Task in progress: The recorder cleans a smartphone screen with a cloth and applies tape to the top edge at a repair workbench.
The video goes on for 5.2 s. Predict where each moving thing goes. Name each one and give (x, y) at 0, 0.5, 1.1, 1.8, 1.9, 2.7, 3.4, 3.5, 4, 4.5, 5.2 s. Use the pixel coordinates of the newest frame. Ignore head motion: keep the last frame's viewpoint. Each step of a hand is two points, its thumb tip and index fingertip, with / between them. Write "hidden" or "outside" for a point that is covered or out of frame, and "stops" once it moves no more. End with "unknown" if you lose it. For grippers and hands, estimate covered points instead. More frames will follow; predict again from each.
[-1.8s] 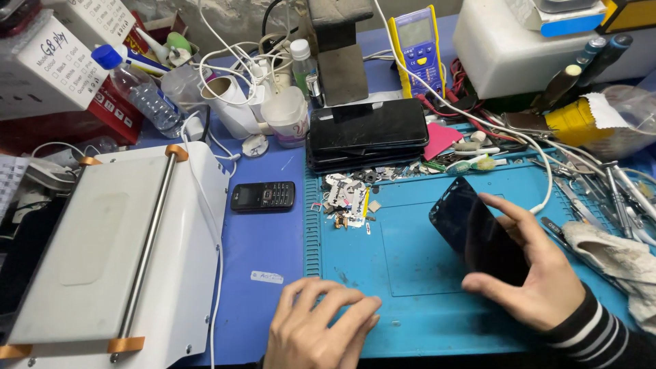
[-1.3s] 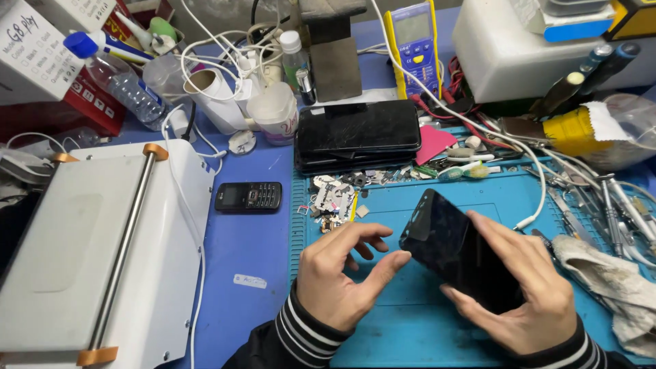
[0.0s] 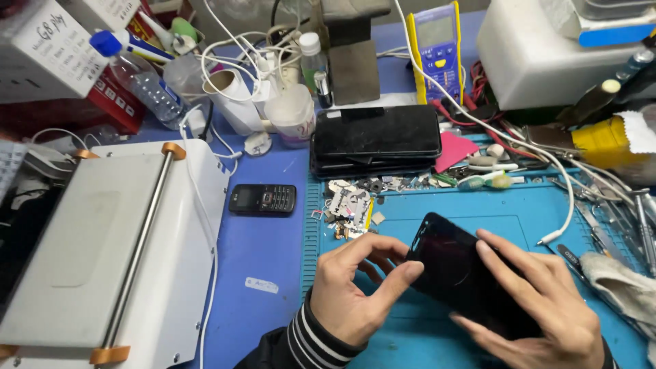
left hand: (418, 271)/(408, 259) (402, 268)/(399, 270) (406, 270)/(393, 276) (404, 266)/(392, 273) (402, 266)/(392, 274) (401, 263)/(392, 273) (404, 266)/(396, 275) (405, 266)/(396, 274) (403, 268)/(396, 274) (402, 273)/(395, 278) (405, 271)/(399, 281)

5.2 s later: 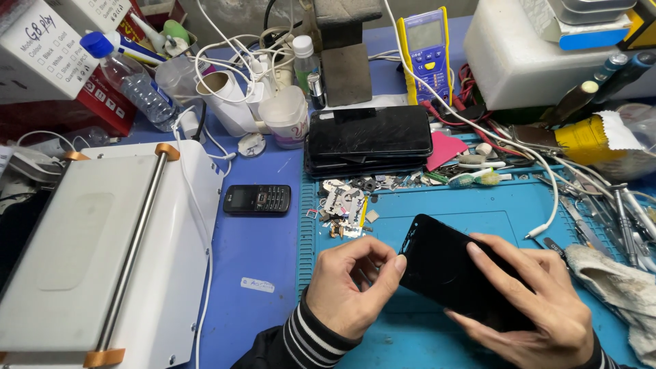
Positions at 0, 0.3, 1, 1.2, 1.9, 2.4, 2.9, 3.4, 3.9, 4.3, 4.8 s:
black smartphone screen panel: (466, 275) (465, 275) (462, 278) (460, 279) (460, 279) (458, 278) (459, 278) (458, 280) stops
right hand: (459, 318)/(471, 252) (458, 321)/(470, 252) (455, 319)/(466, 254) (455, 323)/(464, 254) (460, 324)/(468, 254) (460, 325)/(467, 255) (460, 319)/(465, 253) (457, 321)/(462, 256) (459, 327)/(462, 259) stops

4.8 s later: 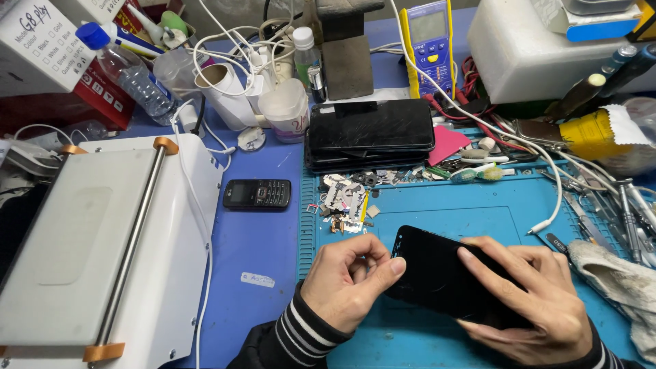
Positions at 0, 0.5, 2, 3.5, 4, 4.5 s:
black smartphone screen panel: (457, 279) (453, 277) (463, 260) (459, 276) (454, 279) (452, 279)
left hand: (398, 267)/(387, 280) (396, 263)/(385, 277) (395, 249)/(399, 247) (397, 258)/(387, 269) (393, 258)/(384, 276) (390, 257)/(382, 277)
right hand: (465, 325)/(464, 258) (461, 317)/(459, 254) (460, 300)/(471, 235) (455, 318)/(459, 251) (452, 322)/(452, 256) (452, 321)/(451, 255)

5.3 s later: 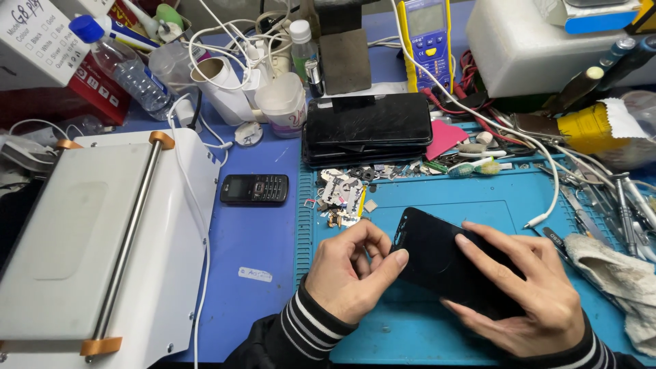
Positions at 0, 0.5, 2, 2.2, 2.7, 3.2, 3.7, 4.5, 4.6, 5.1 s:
left hand: (402, 259)/(388, 261) (396, 257)/(386, 260) (402, 259)/(384, 265) (398, 257)/(385, 266) (396, 255)/(381, 268) (385, 241)/(387, 254) (385, 242)/(392, 251) (392, 255)/(392, 254) stops
right hand: (454, 305)/(460, 241) (456, 304)/(459, 239) (457, 306)/(461, 245) (456, 307)/(461, 244) (461, 310)/(462, 247) (465, 293)/(476, 236) (459, 291)/(471, 233) (461, 298)/(470, 234) (461, 303)/(469, 239) (456, 315)/(464, 249)

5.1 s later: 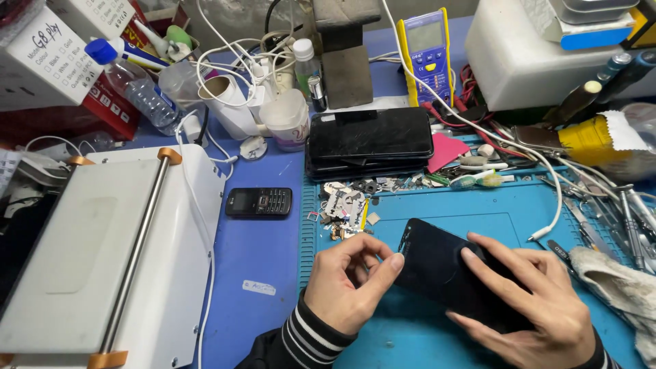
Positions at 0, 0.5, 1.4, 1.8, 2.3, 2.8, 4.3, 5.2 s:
black smartphone screen panel: (465, 277) (459, 282) (456, 281) (460, 279) (458, 282) (457, 283) (455, 285) (441, 319)
left hand: (398, 263)/(393, 267) (401, 268)/(384, 280) (395, 257)/(387, 277) (401, 264)/(389, 277) (397, 261)/(387, 277) (397, 261)/(387, 279) (394, 261)/(385, 281) (398, 257)/(398, 258)
right hand: (459, 324)/(465, 258) (455, 327)/(457, 263) (455, 326)/(456, 262) (456, 326)/(459, 260) (458, 327)/(456, 262) (457, 329)/(455, 263) (449, 324)/(452, 257) outside/(465, 290)

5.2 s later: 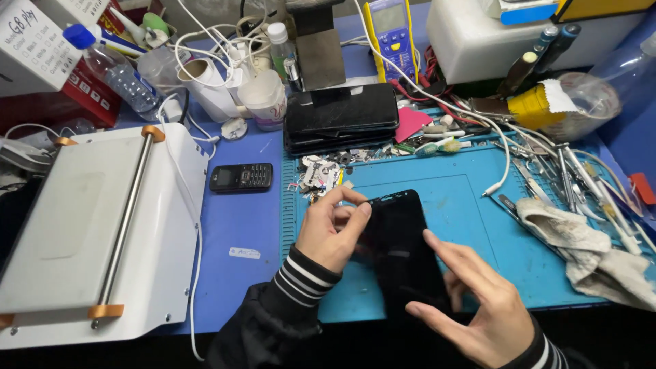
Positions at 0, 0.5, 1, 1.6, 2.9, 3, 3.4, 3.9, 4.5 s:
black smartphone screen panel: (405, 261) (402, 256) (430, 247) (429, 279) (422, 297) (423, 297) (422, 293) stops
left hand: (367, 211)/(367, 212) (385, 242)/(384, 200) (400, 250)/(403, 222) (405, 268)/(420, 245) (415, 251)/(416, 230) stops
right hand: (416, 314)/(425, 235) (454, 303)/(456, 245) (464, 268)/(471, 223) (461, 229)/(458, 218) (437, 240)/(436, 241) (436, 240)/(435, 241) (436, 239)/(435, 241) (436, 234)/(434, 238) (433, 233)/(432, 235)

